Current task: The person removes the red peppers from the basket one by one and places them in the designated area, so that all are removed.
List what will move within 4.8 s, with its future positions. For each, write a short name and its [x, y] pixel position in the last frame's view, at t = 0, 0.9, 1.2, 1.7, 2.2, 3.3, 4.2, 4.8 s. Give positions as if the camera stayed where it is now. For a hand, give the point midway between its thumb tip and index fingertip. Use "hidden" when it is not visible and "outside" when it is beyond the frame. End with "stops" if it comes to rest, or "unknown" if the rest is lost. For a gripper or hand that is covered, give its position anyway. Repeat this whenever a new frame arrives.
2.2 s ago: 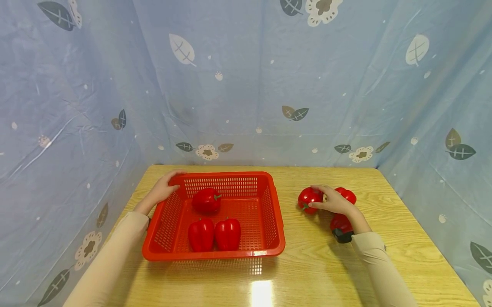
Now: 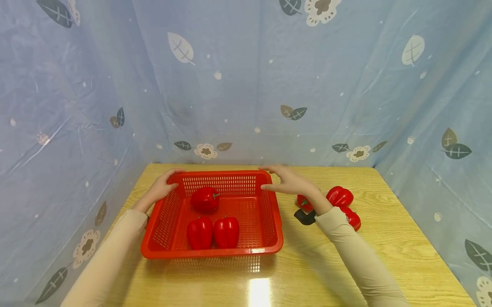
red bell pepper: [226, 233] [226, 233] [226, 233] [226, 233] [225, 233] [227, 228] [235, 215] [248, 206]
right hand: [262, 179] [233, 197] [227, 204] [223, 217] [222, 228] [225, 225] [235, 213] [250, 202]

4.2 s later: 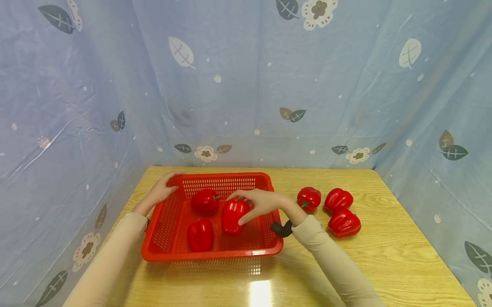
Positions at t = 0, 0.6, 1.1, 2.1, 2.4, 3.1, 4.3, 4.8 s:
red bell pepper: [234, 217] [247, 208] [261, 202] [292, 203] [299, 206] [308, 217] [313, 226] [314, 226]
right hand: [234, 215] [249, 204] [265, 198] [299, 199] [306, 203] [314, 215] [316, 224] [319, 221]

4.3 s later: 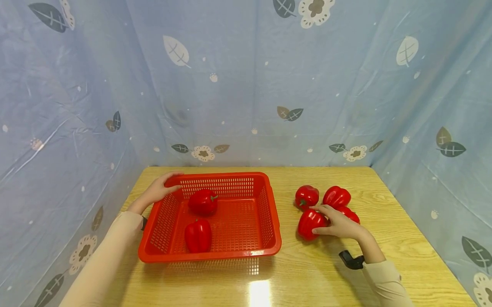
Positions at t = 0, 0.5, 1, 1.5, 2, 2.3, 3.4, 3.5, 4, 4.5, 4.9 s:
right hand: [314, 222] [317, 219] [315, 208] [306, 198] [294, 191] [285, 187] [259, 182] [255, 182] [238, 180] [225, 184] [216, 187]

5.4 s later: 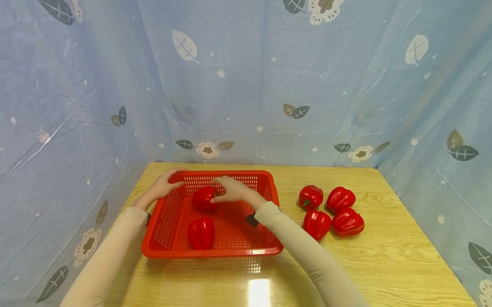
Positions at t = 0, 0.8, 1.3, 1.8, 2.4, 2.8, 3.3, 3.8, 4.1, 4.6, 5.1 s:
red bell pepper: [204, 200] [205, 200] [206, 199] [209, 196] [216, 191] [222, 187] [230, 181] [241, 176] [248, 172] [263, 169] [275, 169]
right hand: [211, 193] [207, 195] [208, 195] [211, 193] [220, 188] [226, 183] [235, 178] [247, 173] [255, 169] [271, 166] [284, 167]

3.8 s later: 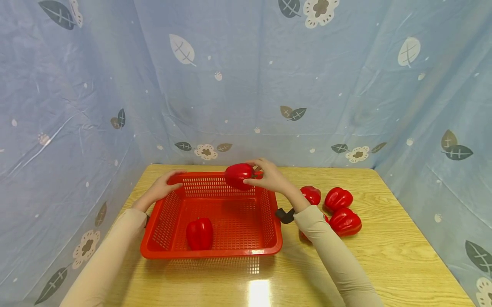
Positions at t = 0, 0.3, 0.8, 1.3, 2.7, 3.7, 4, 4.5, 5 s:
red bell pepper: [239, 177] [246, 173] [261, 169] [273, 169] [286, 187] [288, 198] stops
right hand: [246, 173] [253, 170] [269, 167] [282, 167] [293, 186] [293, 196] [292, 197] [292, 198] [291, 193]

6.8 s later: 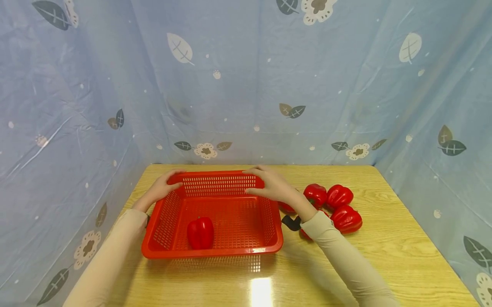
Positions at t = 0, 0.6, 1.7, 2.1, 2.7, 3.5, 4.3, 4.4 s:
right hand: [245, 183] [226, 191] [206, 213] [201, 220] [198, 230] [201, 233] [202, 228] [203, 227]

